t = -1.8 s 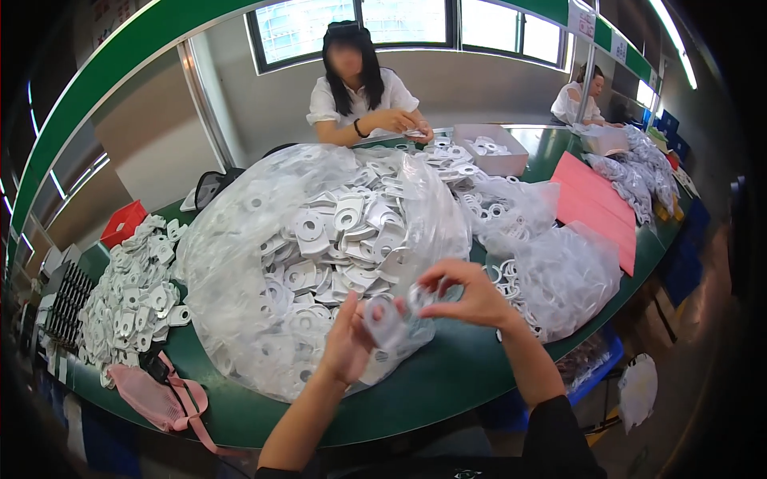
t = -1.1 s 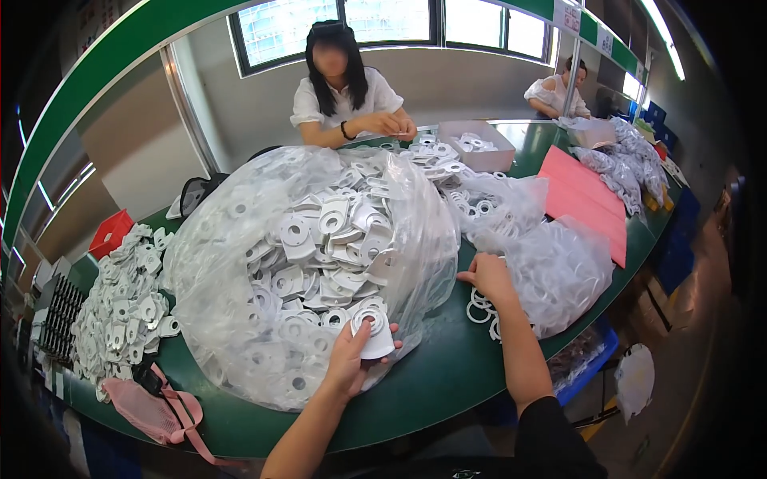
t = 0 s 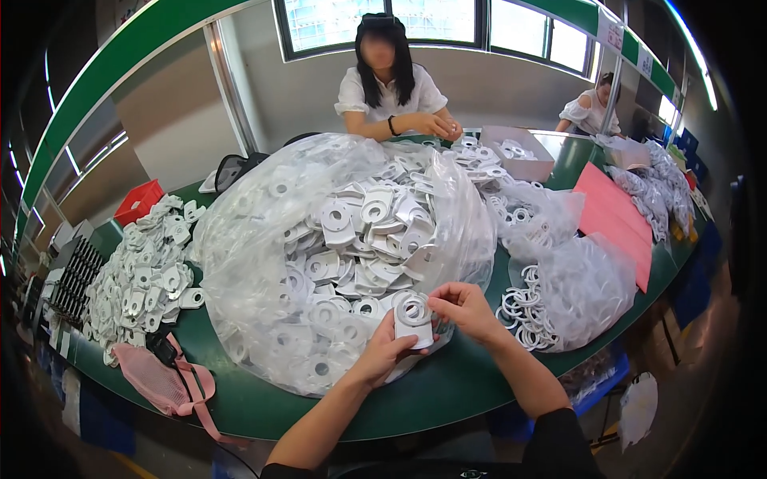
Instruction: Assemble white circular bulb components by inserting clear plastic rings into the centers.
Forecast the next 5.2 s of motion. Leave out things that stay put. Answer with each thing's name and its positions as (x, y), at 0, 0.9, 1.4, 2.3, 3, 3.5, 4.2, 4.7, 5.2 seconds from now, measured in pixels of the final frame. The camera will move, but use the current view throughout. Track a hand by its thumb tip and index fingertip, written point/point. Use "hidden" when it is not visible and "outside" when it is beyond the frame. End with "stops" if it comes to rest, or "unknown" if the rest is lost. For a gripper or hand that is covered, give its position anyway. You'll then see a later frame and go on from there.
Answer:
white plastic plate with hole: (413, 323) (418, 339) (416, 346) (420, 340) (417, 317) (357, 306) hidden hidden hidden
small white plastic ring: (412, 311) (423, 329) (420, 338) (417, 338) (417, 311) (354, 298) hidden hidden hidden
thin white plastic ring: (415, 310) (423, 326) (419, 333) (416, 333) (416, 310) (355, 296) hidden hidden hidden
white plastic plate with hole: hidden hidden hidden hidden hidden hidden (399, 252) (355, 269) (385, 323)
handful of white plastic rings: hidden hidden hidden hidden hidden hidden hidden (514, 222) (491, 209)
left hand: (418, 339)/(418, 308) (424, 340)/(425, 320) (411, 327)/(409, 331) (406, 326)/(405, 333) (419, 331)/(406, 303) (343, 305)/(342, 297) (400, 259)/(398, 243) (349, 269)/(356, 260) (365, 298)/(401, 298)
right hand: (431, 305)/(428, 303) (425, 313)/(421, 308) (421, 322)/(421, 320) (423, 324)/(422, 318) (422, 304)/(430, 313) (433, 300)/(435, 305) (514, 291)/(512, 284) (514, 255)/(513, 247) (495, 226)/(500, 206)

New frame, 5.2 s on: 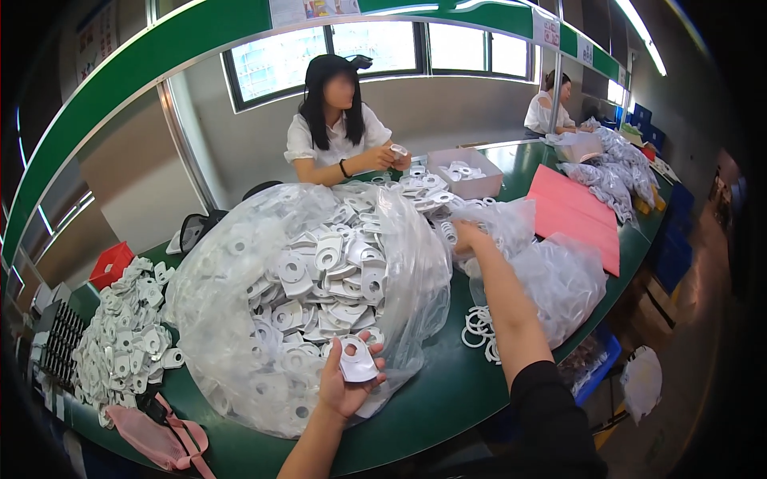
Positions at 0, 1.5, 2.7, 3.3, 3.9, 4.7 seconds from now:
white plastic plate with hole: (357, 360) (367, 361) (382, 363) (376, 363) (384, 366) (389, 364)
handful of white plastic rings: (449, 232) (466, 254) (457, 310) stops
small white plastic ring: hidden hidden (414, 337) (420, 338) (383, 356) (386, 353)
left hand: (334, 340)/(369, 334) (352, 340)/(377, 336) (384, 361)/(389, 337) (367, 349)/(385, 337) (377, 354)/(394, 352) (387, 358)/(394, 350)
right hand: (457, 248)/(459, 227) (468, 265)/(475, 245) (480, 248)/(484, 232) (422, 350)/(425, 328) (452, 313)/(453, 302) (501, 271)/(505, 286)

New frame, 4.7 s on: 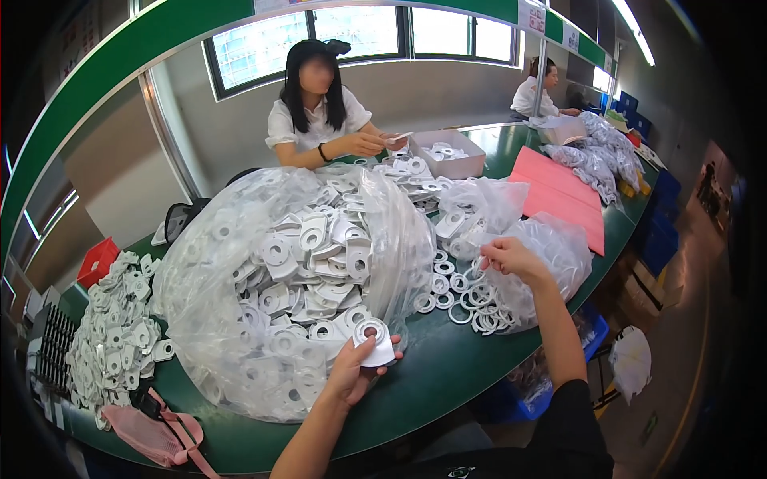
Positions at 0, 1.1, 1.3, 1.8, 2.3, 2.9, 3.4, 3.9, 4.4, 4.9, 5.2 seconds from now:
white plastic plate with hole: (375, 344) (371, 339) (371, 338) (370, 336) (370, 336) (365, 333) (365, 334) (379, 348) (368, 324) (374, 339) (375, 344)
small white plastic ring: (372, 333) (366, 329) (367, 327) (367, 326) (366, 325) (362, 322) (362, 324) (381, 339) (359, 321) (370, 337) (367, 342)
thin white plastic ring: (479, 265) (488, 232) (488, 229) (487, 226) (483, 236) (366, 319) (363, 320) (380, 336) (359, 320) (370, 334) (368, 339)
left hand: (372, 338)/(379, 330) (375, 340)/(377, 327) (376, 345)/(377, 325) (375, 344)/(375, 323) (375, 345)/(374, 322) (372, 345)/(364, 315) (368, 338)/(368, 318) (375, 339)/(370, 335) (358, 330)/(358, 322) (363, 333)/(364, 338) (357, 331)/(357, 338)
right hand: (482, 249)/(486, 264) (497, 225)/(493, 234) (501, 225)/(493, 230) (501, 220)/(494, 222) (493, 226)/(485, 226) (375, 310)/(371, 311) (373, 316)/(371, 311) (375, 325)/(373, 326) (373, 311)/(367, 308) (374, 324)/(370, 324) (371, 330)/(371, 327)

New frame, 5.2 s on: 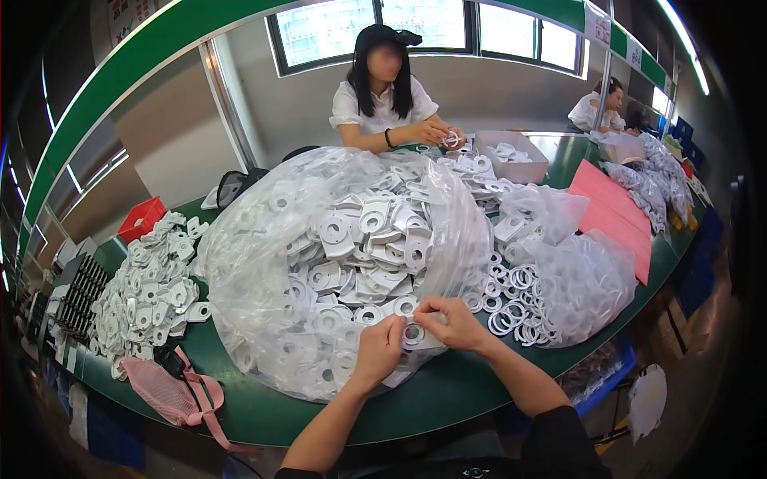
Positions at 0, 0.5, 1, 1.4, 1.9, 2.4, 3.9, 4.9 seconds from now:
white plastic plate with hole: (419, 335) (407, 316) (412, 315) (298, 274) hidden hidden hidden hidden
small white plastic ring: (413, 333) (406, 308) (411, 305) (298, 268) hidden hidden hidden hidden
thin white plastic ring: (413, 329) (405, 306) (409, 304) (298, 267) hidden hidden hidden hidden
white plastic plate with hole: hidden hidden hidden (339, 235) (339, 235) (340, 230) (410, 324) (413, 325)
small white plastic ring: hidden hidden hidden hidden (493, 287) (516, 248) (407, 314) (412, 314)
thin white plastic ring: hidden hidden hidden hidden hidden hidden (514, 282) (412, 312)
left hand: (404, 320)/(403, 327) (411, 323)/(402, 305) (413, 325)/(399, 293) (302, 283)/(291, 267) (233, 230)/(216, 217) (353, 247)/(334, 233) (410, 335)/(410, 310) (413, 335)/(412, 309)
right hand: (418, 321)/(419, 318) (418, 303)/(420, 309) (422, 306)/(420, 302) (458, 276)/(457, 279) (487, 301)/(495, 284) (510, 249)/(510, 245) (514, 272)/(521, 279) (422, 311)/(426, 316)

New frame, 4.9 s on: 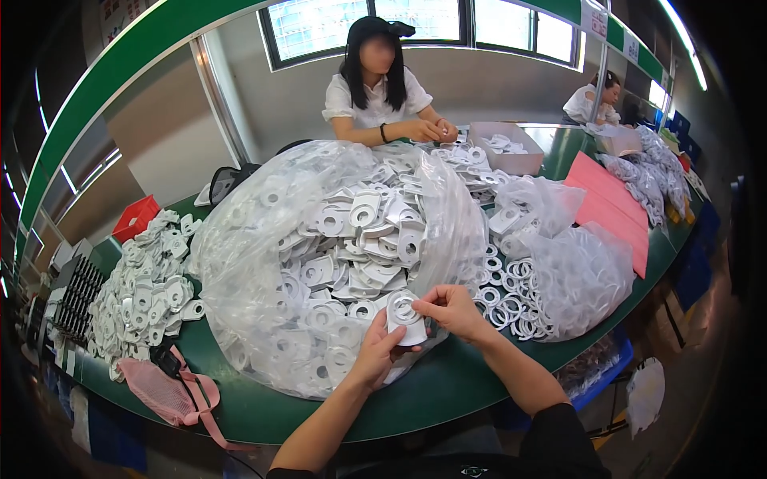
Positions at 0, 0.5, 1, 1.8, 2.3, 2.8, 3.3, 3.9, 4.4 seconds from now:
white plastic plate with hole: (406, 320) (414, 331) (423, 336) (419, 327) (427, 341) (420, 316) (389, 315) hidden hidden
small white plastic ring: (405, 309) (416, 321) (426, 327) (422, 320) (422, 336) (423, 308) (394, 306) hidden hidden
thin white plastic ring: (405, 307) (416, 319) (423, 323) (420, 318) (420, 333) (422, 307) (394, 305) hidden hidden
left hand: (407, 330)/(405, 303) (415, 335)/(414, 314) (419, 326)/(419, 322) (409, 316)/(420, 318) (413, 324)/(410, 330) (426, 329)/(405, 302) (374, 317)/(362, 292) (233, 253)/(231, 242) (316, 285)/(312, 278)
right hand: (415, 306)/(420, 311) (419, 308)/(417, 301) (429, 314)/(430, 313) (426, 303)/(419, 302) (422, 320)/(423, 322) (428, 296)/(434, 297) (436, 288)/(429, 292) (466, 260)/(464, 253) (474, 300)/(478, 293)

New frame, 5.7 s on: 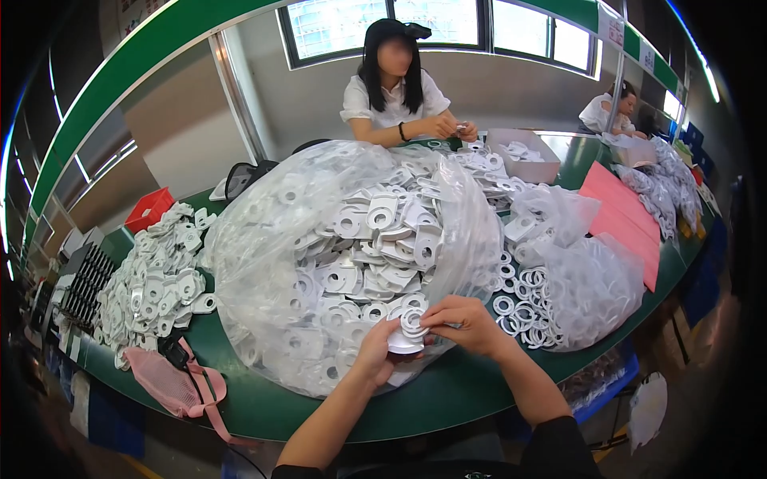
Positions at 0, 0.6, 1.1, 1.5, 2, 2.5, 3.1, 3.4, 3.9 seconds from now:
white plastic plate with hole: (405, 333) (403, 333) (410, 324) (410, 332) (410, 331) (421, 339) (420, 318) (420, 329) (424, 344)
small white plastic ring: (409, 322) (400, 320) (409, 315) (412, 322) (413, 319) (426, 333) (415, 308) (420, 327) (419, 343)
thin white plastic ring: (415, 323) (427, 322) (412, 315) (414, 320) (414, 318) (426, 330) (414, 307) (418, 323) (418, 337)
left hand: (398, 315)/(414, 316) (401, 318)/(414, 317) (403, 334)/(417, 311) (401, 334)/(418, 315) (412, 331)/(419, 312) (426, 341)/(425, 324) (411, 324)/(408, 314) (412, 326)/(419, 323) (412, 327)/(407, 333)
right hand: (433, 334)/(426, 324) (440, 318)/(436, 307) (438, 322)/(428, 319) (446, 328)/(430, 325) (441, 328)/(427, 319) (432, 321)/(428, 319) (432, 306)/(426, 301) (431, 316)/(425, 313) (426, 328)/(426, 324)

